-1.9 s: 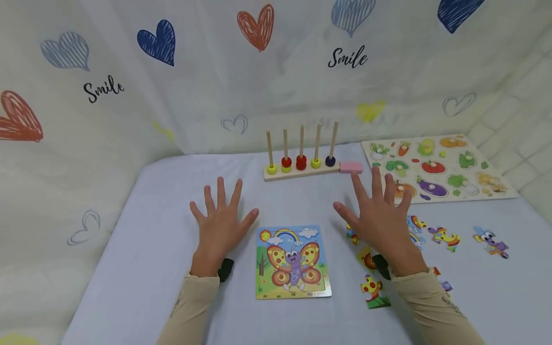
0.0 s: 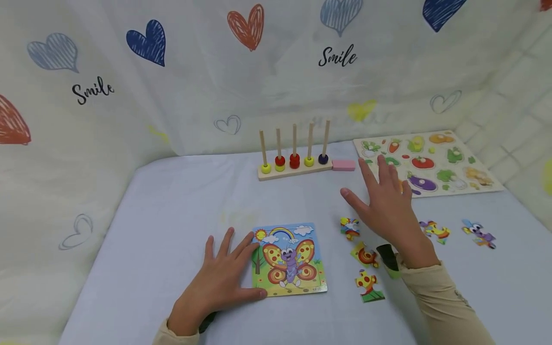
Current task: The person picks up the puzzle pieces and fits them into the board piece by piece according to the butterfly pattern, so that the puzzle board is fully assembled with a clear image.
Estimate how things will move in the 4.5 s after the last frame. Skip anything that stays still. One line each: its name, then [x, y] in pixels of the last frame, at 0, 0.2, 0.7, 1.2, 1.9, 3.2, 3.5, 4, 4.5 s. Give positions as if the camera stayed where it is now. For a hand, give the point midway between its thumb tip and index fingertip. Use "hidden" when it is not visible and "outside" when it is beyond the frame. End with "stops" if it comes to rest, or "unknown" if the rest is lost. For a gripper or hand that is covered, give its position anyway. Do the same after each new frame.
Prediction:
sun corner puzzle piece: [349, 228] [349, 228] [349, 228] [349, 228] [347, 225] [312, 230] [298, 235] [278, 240] [262, 237]
right hand: [360, 177] [359, 182] [360, 206] [355, 222] [353, 231] [328, 225] [313, 232] [291, 236] [278, 235]

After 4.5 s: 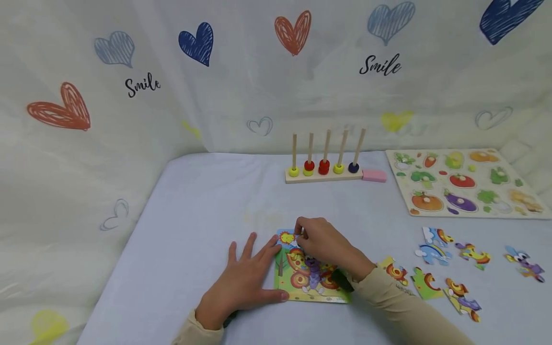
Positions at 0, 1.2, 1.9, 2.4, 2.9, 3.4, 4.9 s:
right hand: [304, 241] [299, 235] [297, 231] [301, 226] [362, 227] [420, 218] [433, 257]

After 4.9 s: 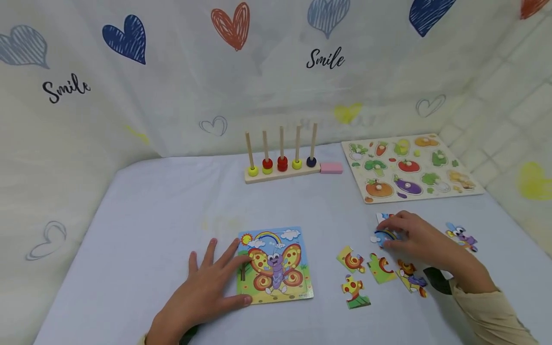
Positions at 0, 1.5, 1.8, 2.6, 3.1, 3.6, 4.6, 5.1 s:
rainbow puzzle piece: [385, 238] [385, 237] [373, 243] [325, 237] [295, 234] [276, 239] [265, 240] [266, 239]
right hand: [387, 240] [394, 235] [382, 237] [332, 230] [307, 228] [289, 231] [276, 236] [276, 237]

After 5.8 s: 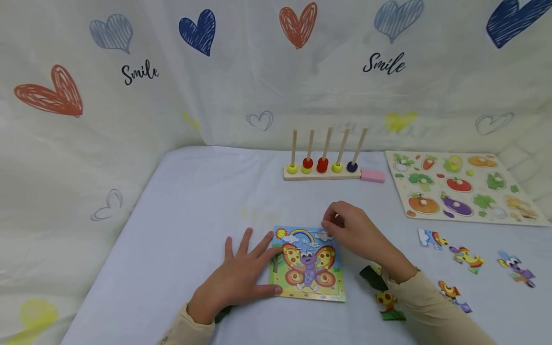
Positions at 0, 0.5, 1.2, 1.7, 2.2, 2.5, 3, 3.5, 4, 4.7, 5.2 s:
cloud and wing corner puzzle piece: [433, 239] [433, 239] [433, 239] [433, 239] [436, 238] [436, 239] [437, 238] [431, 242] [406, 240] [362, 239] [335, 237]
right hand: [332, 226] [371, 229] [435, 229] [442, 237] [431, 241] [431, 240] [433, 240] [443, 241] [421, 237] [375, 235] [350, 236]

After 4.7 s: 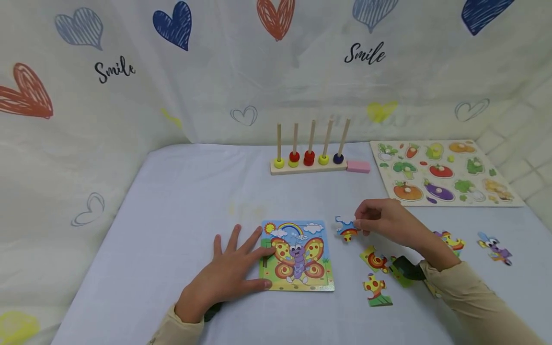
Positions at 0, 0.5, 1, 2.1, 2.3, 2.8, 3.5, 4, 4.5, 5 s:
cloud and wing corner puzzle piece: [348, 229] [322, 228] [315, 232] stops
right hand: [362, 224] [337, 226] [327, 230] [324, 231] [324, 231] [321, 229] [346, 233] [369, 259] [386, 300] [384, 307]

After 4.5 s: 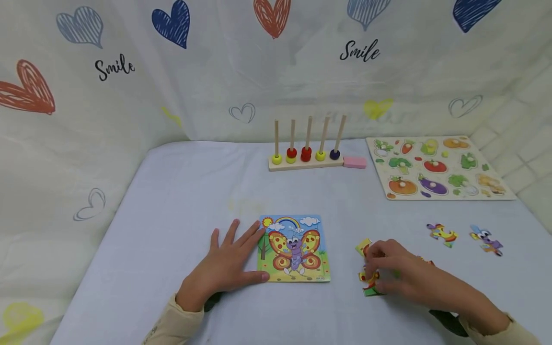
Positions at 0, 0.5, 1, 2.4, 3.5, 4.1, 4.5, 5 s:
tree and wing puzzle piece: [370, 282] [369, 283] [370, 282] [297, 264] [272, 247] stops
right hand: [380, 289] [378, 296] [371, 284] [312, 258] [292, 245] [287, 239] [287, 239] [292, 232]

